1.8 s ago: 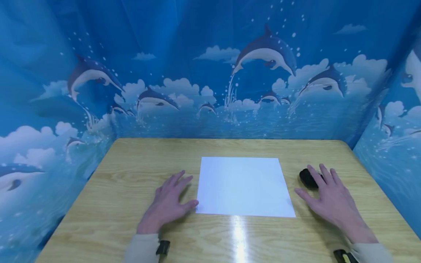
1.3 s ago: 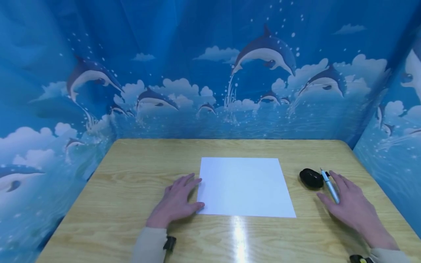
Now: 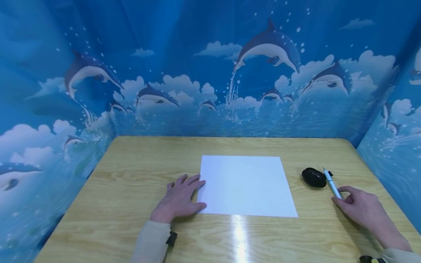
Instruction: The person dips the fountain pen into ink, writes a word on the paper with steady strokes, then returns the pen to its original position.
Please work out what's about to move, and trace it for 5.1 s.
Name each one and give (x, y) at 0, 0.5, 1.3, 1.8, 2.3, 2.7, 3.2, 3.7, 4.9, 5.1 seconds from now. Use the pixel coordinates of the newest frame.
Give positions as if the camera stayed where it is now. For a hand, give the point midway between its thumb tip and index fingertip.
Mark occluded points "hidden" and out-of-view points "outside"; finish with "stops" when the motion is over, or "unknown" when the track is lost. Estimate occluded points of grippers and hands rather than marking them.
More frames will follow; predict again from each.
right hand: (336, 193) (338, 195) (346, 197) (338, 196) (338, 194) (338, 194) (335, 191) (333, 188) (334, 183) (332, 183)

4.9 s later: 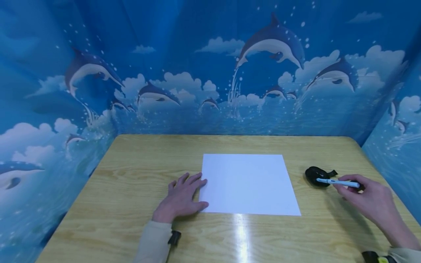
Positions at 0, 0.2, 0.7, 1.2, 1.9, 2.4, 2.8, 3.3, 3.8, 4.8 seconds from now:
light blue fountain pen: (338, 183) (338, 182) (338, 185) (337, 186) (337, 184) (335, 183) (337, 183) (337, 181) (316, 175) (268, 169)
right hand: (338, 182) (336, 182) (336, 185) (331, 183) (327, 182) (322, 182) (322, 182) (318, 174) (297, 170) (254, 168)

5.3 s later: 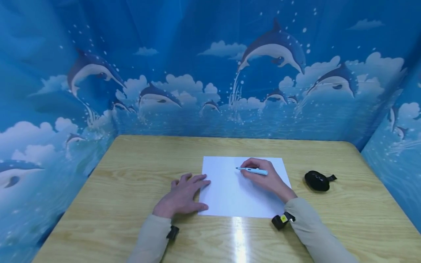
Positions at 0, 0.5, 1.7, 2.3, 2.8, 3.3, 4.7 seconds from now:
light blue fountain pen: (253, 170) (244, 169) (237, 170) (240, 170) (242, 170) (245, 171) (252, 171)
right hand: (240, 170) (233, 170) (226, 171) (229, 171) (232, 171) (235, 171) (241, 172)

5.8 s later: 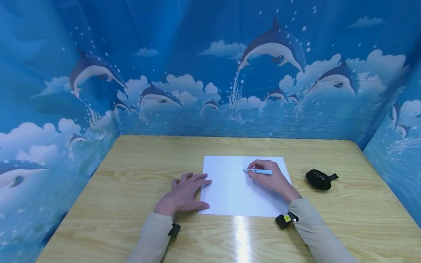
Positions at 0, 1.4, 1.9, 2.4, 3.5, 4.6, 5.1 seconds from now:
light blue fountain pen: (259, 171) (269, 172) (272, 169) (275, 170) (280, 170) (287, 171) (288, 168)
right hand: (247, 172) (257, 172) (260, 171) (264, 171) (268, 172) (276, 172) (275, 167)

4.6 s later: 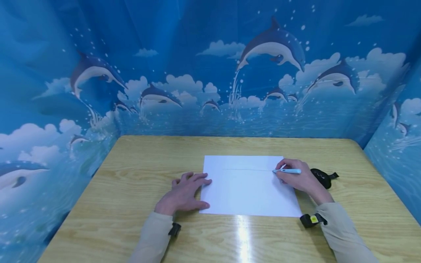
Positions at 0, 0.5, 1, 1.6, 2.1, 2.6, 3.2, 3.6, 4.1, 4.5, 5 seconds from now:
light blue fountain pen: (287, 170) (288, 167) (267, 163) (259, 159) (259, 160) (260, 160) (260, 161) (261, 162) (261, 163) stops
right hand: (276, 172) (275, 167) (255, 163) (249, 160) (248, 160) (249, 160) (250, 162) (250, 164) (250, 166) stops

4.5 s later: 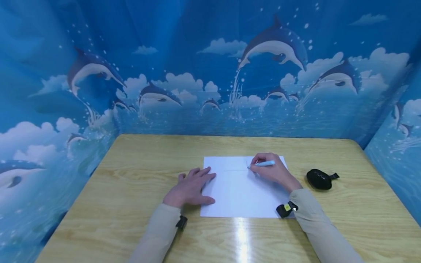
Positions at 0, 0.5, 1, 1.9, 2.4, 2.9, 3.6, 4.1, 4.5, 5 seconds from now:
light blue fountain pen: (262, 164) (263, 166) (263, 168) (261, 173) (260, 174) (259, 177) (258, 179) stops
right hand: (250, 167) (251, 168) (251, 170) (248, 177) (248, 179) (247, 182) (246, 184) stops

